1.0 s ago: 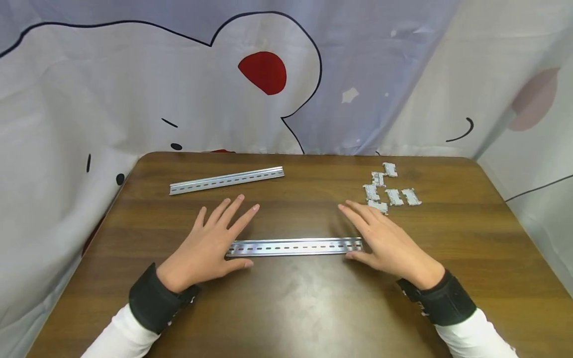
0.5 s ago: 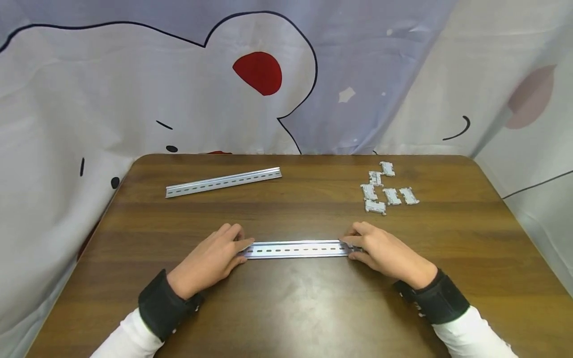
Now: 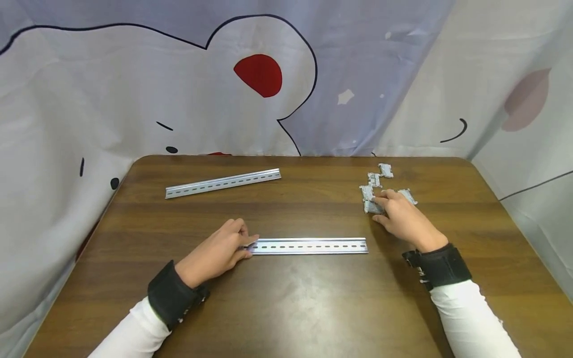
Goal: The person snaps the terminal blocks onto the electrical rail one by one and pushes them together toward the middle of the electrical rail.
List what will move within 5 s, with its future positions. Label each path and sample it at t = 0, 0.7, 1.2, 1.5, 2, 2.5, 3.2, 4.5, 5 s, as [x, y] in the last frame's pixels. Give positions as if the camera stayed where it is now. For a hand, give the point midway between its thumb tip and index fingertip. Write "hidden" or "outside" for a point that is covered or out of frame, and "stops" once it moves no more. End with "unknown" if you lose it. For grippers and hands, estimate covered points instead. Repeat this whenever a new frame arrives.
slotted metal DIN rail: [299, 246] [303, 234] stops
small gray terminal block: [374, 208] [370, 218] [365, 228] [362, 229] [363, 228] [359, 230] [306, 233] [288, 233] [288, 233]
right hand: [367, 207] [369, 219] [363, 225] [363, 224] [358, 228] [357, 225] [303, 228] [361, 192] [361, 196]

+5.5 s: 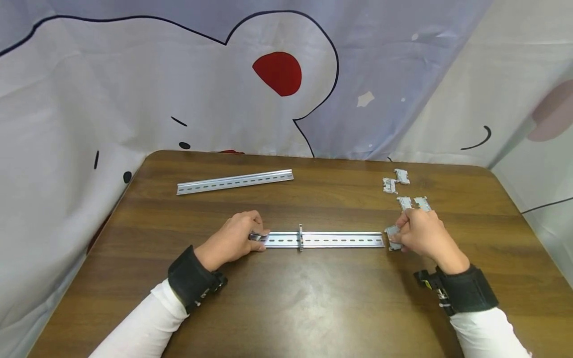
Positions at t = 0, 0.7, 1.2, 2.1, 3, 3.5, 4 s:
small gray terminal block: [393, 237] [380, 235] [378, 235] [357, 236] [303, 237] stops
right hand: [388, 231] [379, 226] [378, 229] [353, 231] [301, 233] [308, 228] [367, 200]

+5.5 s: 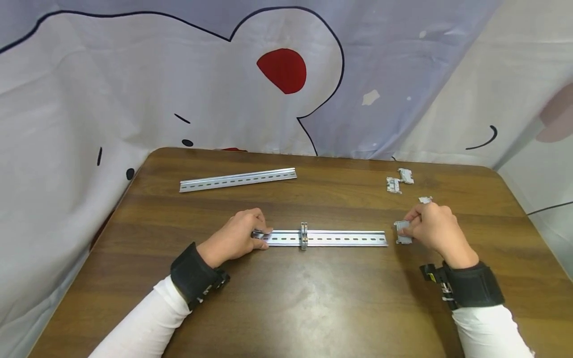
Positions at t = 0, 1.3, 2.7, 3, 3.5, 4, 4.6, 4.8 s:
slotted metal DIN rail: [319, 238] [317, 237] [319, 238] [319, 238] [318, 239] [318, 239] [312, 211] [307, 199]
small gray terminal block: [302, 236] [302, 236] [302, 236] [302, 236] [302, 236] [302, 236] [297, 208] [294, 196]
small gray terminal block: [305, 236] [305, 236] [305, 236] [305, 236] [305, 236] [305, 236] [300, 208] [297, 196]
small gray terminal block: [403, 232] [380, 240] [350, 236] [328, 236] [309, 236] [309, 236] [303, 208] [299, 196]
left hand: [269, 237] [269, 237] [268, 236] [268, 236] [268, 237] [268, 237] [266, 209] [264, 199]
right hand: [396, 227] [384, 226] [348, 229] [327, 229] [307, 230] [314, 234] [351, 215] [348, 201]

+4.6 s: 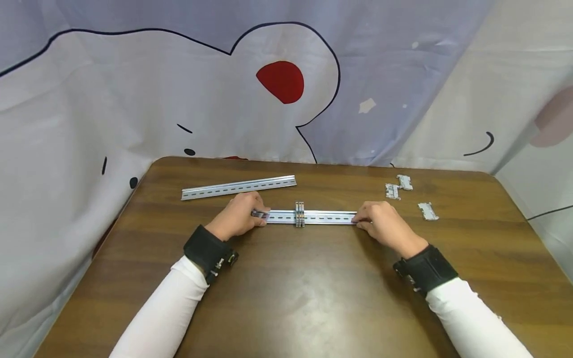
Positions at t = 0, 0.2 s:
slotted metal DIN rail: [311, 217] [307, 205]
small gray terminal block: [296, 214] [293, 202]
small gray terminal block: [299, 214] [296, 202]
small gray terminal block: [303, 214] [299, 202]
right hand: [350, 220] [346, 207]

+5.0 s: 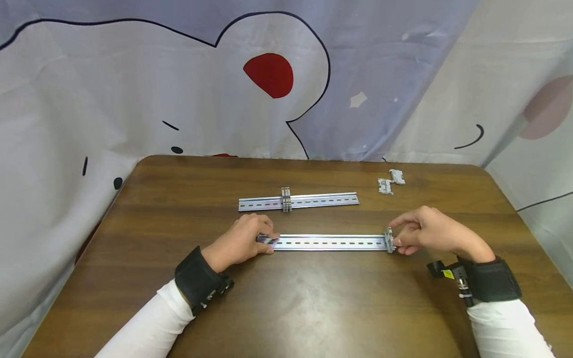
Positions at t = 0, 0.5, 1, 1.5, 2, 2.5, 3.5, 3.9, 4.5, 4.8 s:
small gray terminal block: [389, 240] [379, 241] [335, 240] [313, 241] [308, 240] stops
small gray terminal block: [385, 186] [385, 186] [385, 186] [385, 186] [385, 186] [383, 188] [410, 215] [409, 227] [393, 241] [390, 240]
right hand: [387, 233] [375, 234] [331, 235] [309, 235] [337, 208] [374, 202] [401, 214] [408, 224] [389, 235] [386, 231]

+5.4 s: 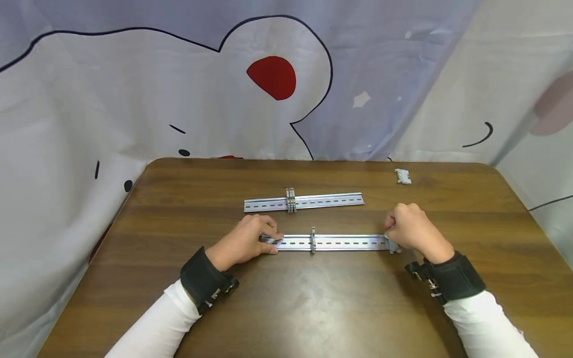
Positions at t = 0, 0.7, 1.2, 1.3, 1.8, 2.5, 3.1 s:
small gray terminal block: [392, 242] [383, 240] [354, 240] [349, 240] [320, 241] stops
right hand: [384, 231] [380, 235] [352, 235] [347, 235] [318, 235] [315, 230] unknown

